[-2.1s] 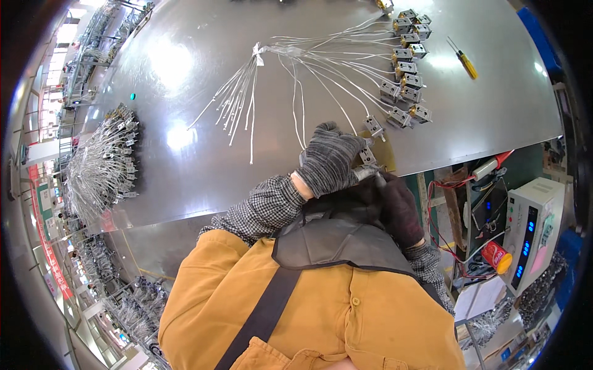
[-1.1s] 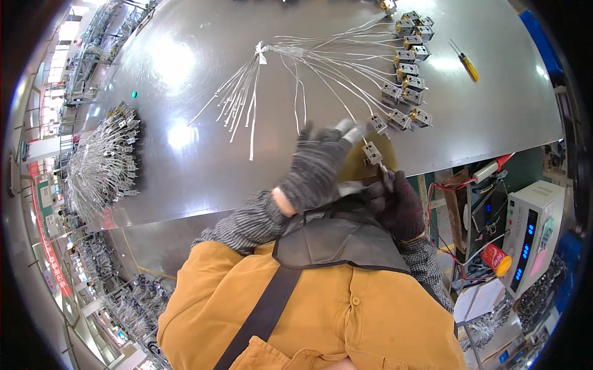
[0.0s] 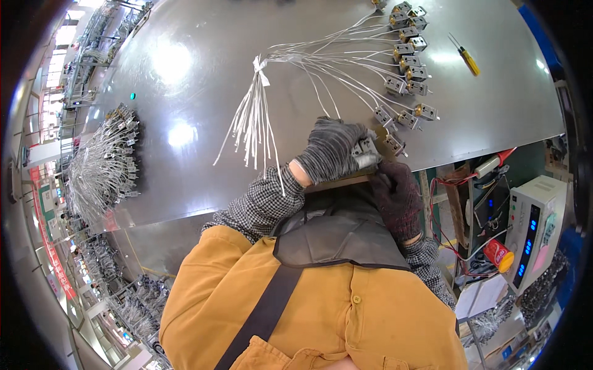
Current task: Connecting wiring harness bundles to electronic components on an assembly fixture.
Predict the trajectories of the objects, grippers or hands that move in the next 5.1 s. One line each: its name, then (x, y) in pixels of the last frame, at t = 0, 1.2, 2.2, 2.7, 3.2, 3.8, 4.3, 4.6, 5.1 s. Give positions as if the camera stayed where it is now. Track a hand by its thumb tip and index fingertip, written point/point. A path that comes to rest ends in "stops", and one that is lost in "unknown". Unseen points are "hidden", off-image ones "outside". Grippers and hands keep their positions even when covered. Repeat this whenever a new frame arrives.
white wire harness bundle with metal thermostats: (347, 74) (349, 73) (349, 74) (351, 75) (350, 73) (354, 67) (261, 77) (136, 132) (109, 152)
small metal adjusting knob: hidden hidden (385, 169) hidden hidden (381, 179) (371, 180) (358, 174) (323, 121)
left hand: (372, 159)/(367, 138) (371, 167)/(367, 139) (368, 167)/(362, 139) (375, 168)/(362, 140) (376, 171)/(363, 140) (349, 136)/(351, 119) (131, 79)/(144, 60) (78, 142)/(80, 139) (186, 67)/(192, 64)
right hand: (376, 179)/(383, 163) (368, 193)/(376, 178) (390, 175)/(391, 168) (365, 195)/(376, 172) (372, 189)/(388, 168) (393, 175)/(372, 176) (380, 178)/(367, 180) (367, 174)/(355, 174) (400, 105)/(411, 81)

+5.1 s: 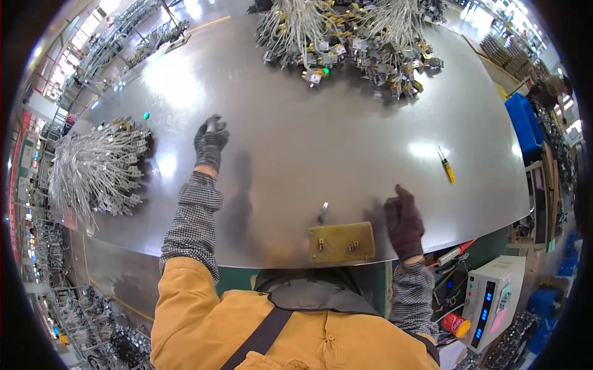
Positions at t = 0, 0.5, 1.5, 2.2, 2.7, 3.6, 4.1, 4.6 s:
wire bundle with silver and brass thermostats: (391, 55) (411, 49) (390, 46) (356, 48) (366, 43) (400, 37) stops
large wire bundle with brass thermostats: (412, 42) (412, 42) (412, 42) (413, 52) (465, 102) (483, 146) (482, 152) (477, 159)
small wire bundle with brass thermostats: hidden hidden hidden hidden hidden (474, 77) (477, 86) (471, 102)
left hand: (213, 118)/(217, 117) (394, 39)/(390, 38) (382, 1)/(385, 3) outside outside (476, 62)/(475, 59) (484, 72)/(478, 77) (497, 125)/(484, 103)
right hand: (386, 207)/(398, 189) (439, 164)/(444, 162) (419, 14)/(437, 9) (424, 4)/(428, 3) (481, 65)/(487, 65) (505, 99)/(506, 91) (510, 111)/(505, 102) (496, 110)/(498, 96)

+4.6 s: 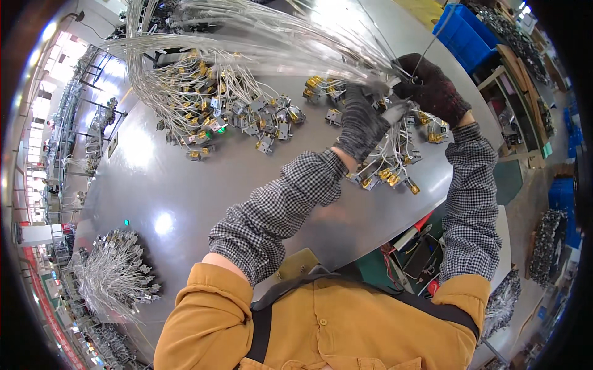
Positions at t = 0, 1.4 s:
large wire bundle with brass thermostats: (400, 139) (393, 89)
small wire bundle with brass thermostats: (357, 97) (193, 218)
left hand: (399, 109)/(377, 85) (142, 214)/(148, 203)
right hand: (394, 88)/(394, 65) (407, 37)/(412, 35)

